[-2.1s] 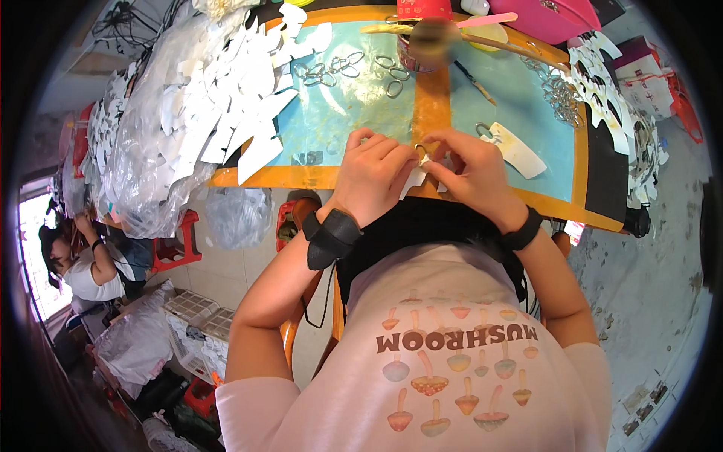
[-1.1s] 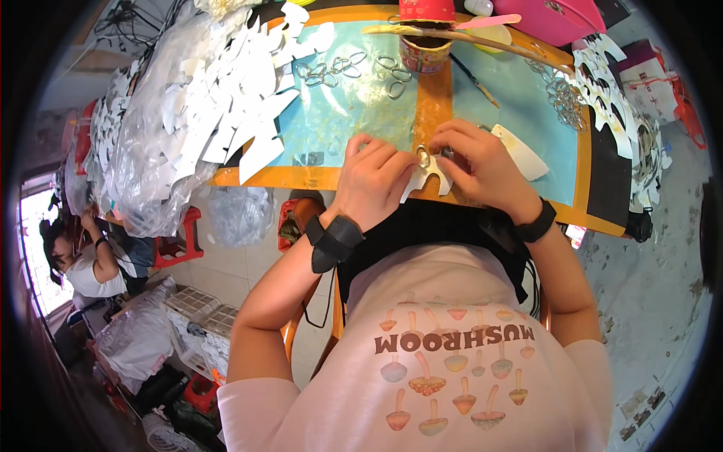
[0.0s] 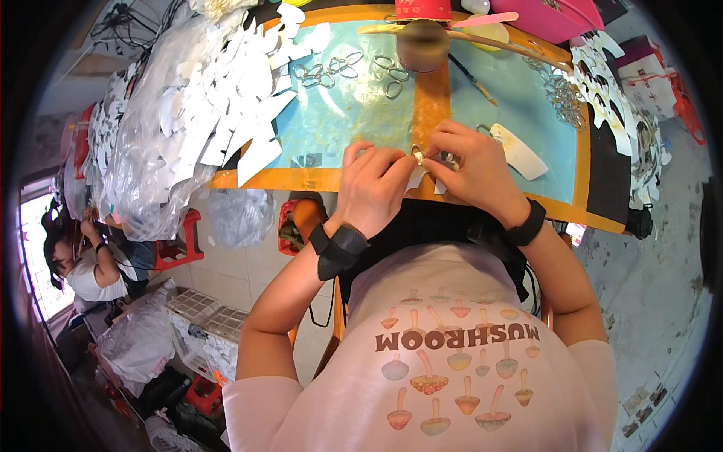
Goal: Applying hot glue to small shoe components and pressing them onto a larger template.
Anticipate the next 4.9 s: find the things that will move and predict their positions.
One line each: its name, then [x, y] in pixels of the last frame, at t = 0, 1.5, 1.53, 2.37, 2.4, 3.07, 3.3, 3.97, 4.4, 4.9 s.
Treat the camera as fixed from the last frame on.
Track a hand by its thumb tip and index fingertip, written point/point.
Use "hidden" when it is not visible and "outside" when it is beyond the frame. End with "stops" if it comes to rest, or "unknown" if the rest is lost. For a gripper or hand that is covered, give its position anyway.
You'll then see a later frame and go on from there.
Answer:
left hand: [404, 168]/[412, 163] [408, 187]/[385, 152] [407, 185]/[384, 150] [396, 183]/[385, 155] [396, 183]/[385, 155] [317, 142]/[286, 122] [399, 162]/[396, 123] [401, 166]/[389, 131] [402, 165]/[393, 131] [404, 165]/[404, 138]
right hand: [428, 163]/[436, 159] [423, 164]/[419, 150] [422, 163]/[421, 152] [428, 140]/[429, 138] [427, 140]/[429, 137] [433, 143]/[424, 133] [432, 148]/[421, 131] [432, 152]/[424, 132] [431, 155]/[424, 134] [422, 159]/[420, 134]

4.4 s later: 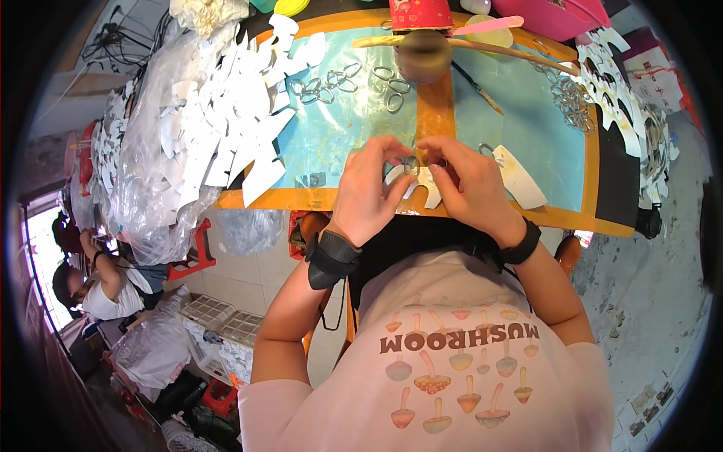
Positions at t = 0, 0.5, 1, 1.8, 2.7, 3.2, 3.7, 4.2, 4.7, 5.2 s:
white cut-out shoe upper with metal rings: [426, 179] [422, 178] [430, 198] [427, 199] [428, 205] [409, 208] [443, 211] [487, 185] [457, 179] [453, 182]
left hand: [407, 178]/[396, 146] [409, 179]/[407, 153] [405, 188]/[358, 159] [410, 197]/[373, 177] [427, 204]/[371, 173] [403, 210]/[356, 205] [434, 224]/[367, 214] [436, 202]/[393, 182] [448, 172]/[428, 131] [434, 177]/[432, 141]
right hand: [436, 169]/[428, 148] [427, 174]/[424, 148] [426, 189]/[427, 181] [438, 196]/[433, 180] [439, 197]/[439, 186] [413, 198]/[412, 192] [442, 199]/[443, 192] [486, 171]/[488, 166] [455, 170]/[455, 162] [459, 188]/[451, 175]

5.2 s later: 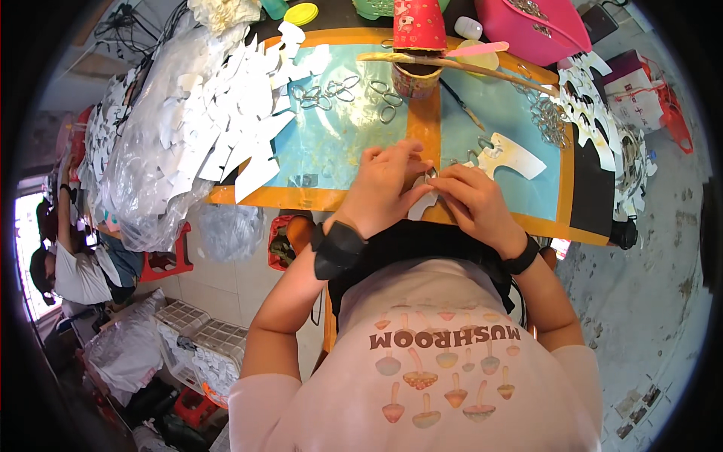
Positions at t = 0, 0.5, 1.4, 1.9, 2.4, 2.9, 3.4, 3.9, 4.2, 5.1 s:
left hand: [418, 186]/[419, 151] [407, 196]/[426, 176] [419, 204]/[422, 179] [419, 197]/[421, 175] [421, 197]/[422, 164] [422, 197]/[417, 158] [418, 201]/[411, 173] [427, 183]/[428, 161] [426, 181]/[431, 165] [405, 198]/[423, 179]
right hand: [441, 196]/[434, 184] [445, 205]/[432, 192] [444, 194]/[435, 180] [446, 195]/[440, 182] [435, 193]/[433, 180] [440, 188]/[441, 185] [435, 190]/[431, 184] [447, 183]/[440, 166] [444, 186]/[436, 174] [444, 190]/[437, 177]

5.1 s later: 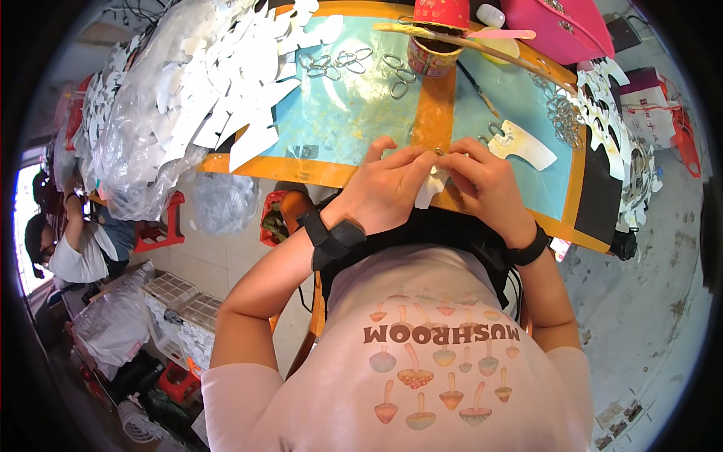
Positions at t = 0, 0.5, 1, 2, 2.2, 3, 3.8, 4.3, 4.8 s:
white cut-out shoe upper with metal rings: [441, 175] [440, 175] [442, 175] [457, 171] [456, 169] [454, 175] stops
left hand: [409, 180]/[430, 161] [416, 175]/[426, 161] [413, 186]/[438, 167] [416, 204]/[447, 171] [417, 205]/[448, 170] [416, 204]/[443, 170] [429, 178]/[431, 174] [425, 170]/[432, 170] [428, 171]/[434, 165]
right hand: [451, 175]/[445, 161] [447, 176]/[446, 168] [452, 186]/[449, 176] [455, 173]/[465, 174] [460, 172]/[466, 168] [464, 179]/[456, 151] [460, 174]/[450, 150] [458, 175]/[448, 159] [451, 167]/[452, 158]

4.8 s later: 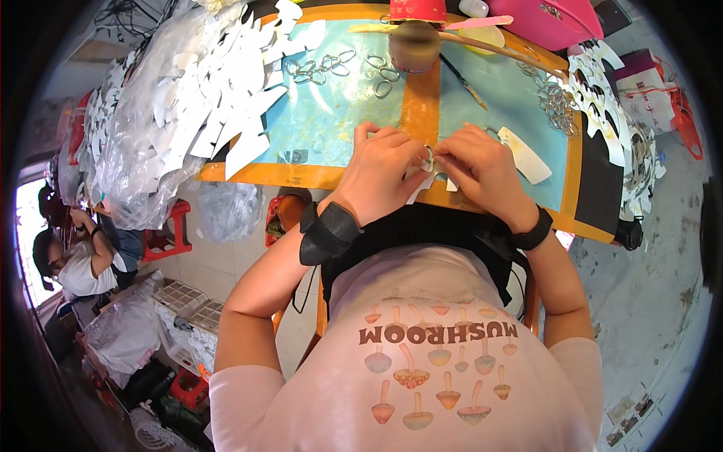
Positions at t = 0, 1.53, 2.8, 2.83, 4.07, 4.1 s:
white cut-out shoe upper with metal rings: [441, 173] [461, 167] [446, 166] [447, 166] [452, 163] [452, 163]
left hand: [419, 168]/[424, 161] [411, 203]/[421, 176] [413, 210]/[432, 180] stops
right hand: [442, 163]/[443, 153] [496, 167]/[479, 140] [450, 171]/[456, 168] stops

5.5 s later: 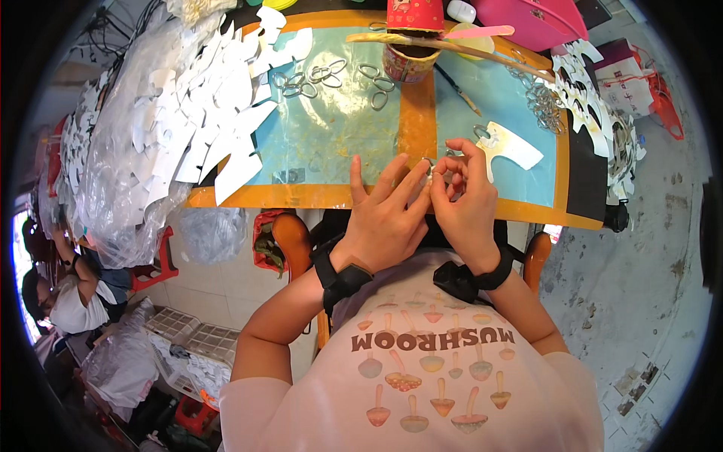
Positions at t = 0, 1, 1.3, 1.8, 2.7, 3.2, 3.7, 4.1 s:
right hand: [439, 177]/[453, 144] [445, 173]/[458, 139] [447, 171]/[452, 134] [440, 169]/[446, 137] [444, 167]/[446, 133] [450, 164]/[457, 126] [458, 183]/[445, 148] [459, 171]/[450, 131]

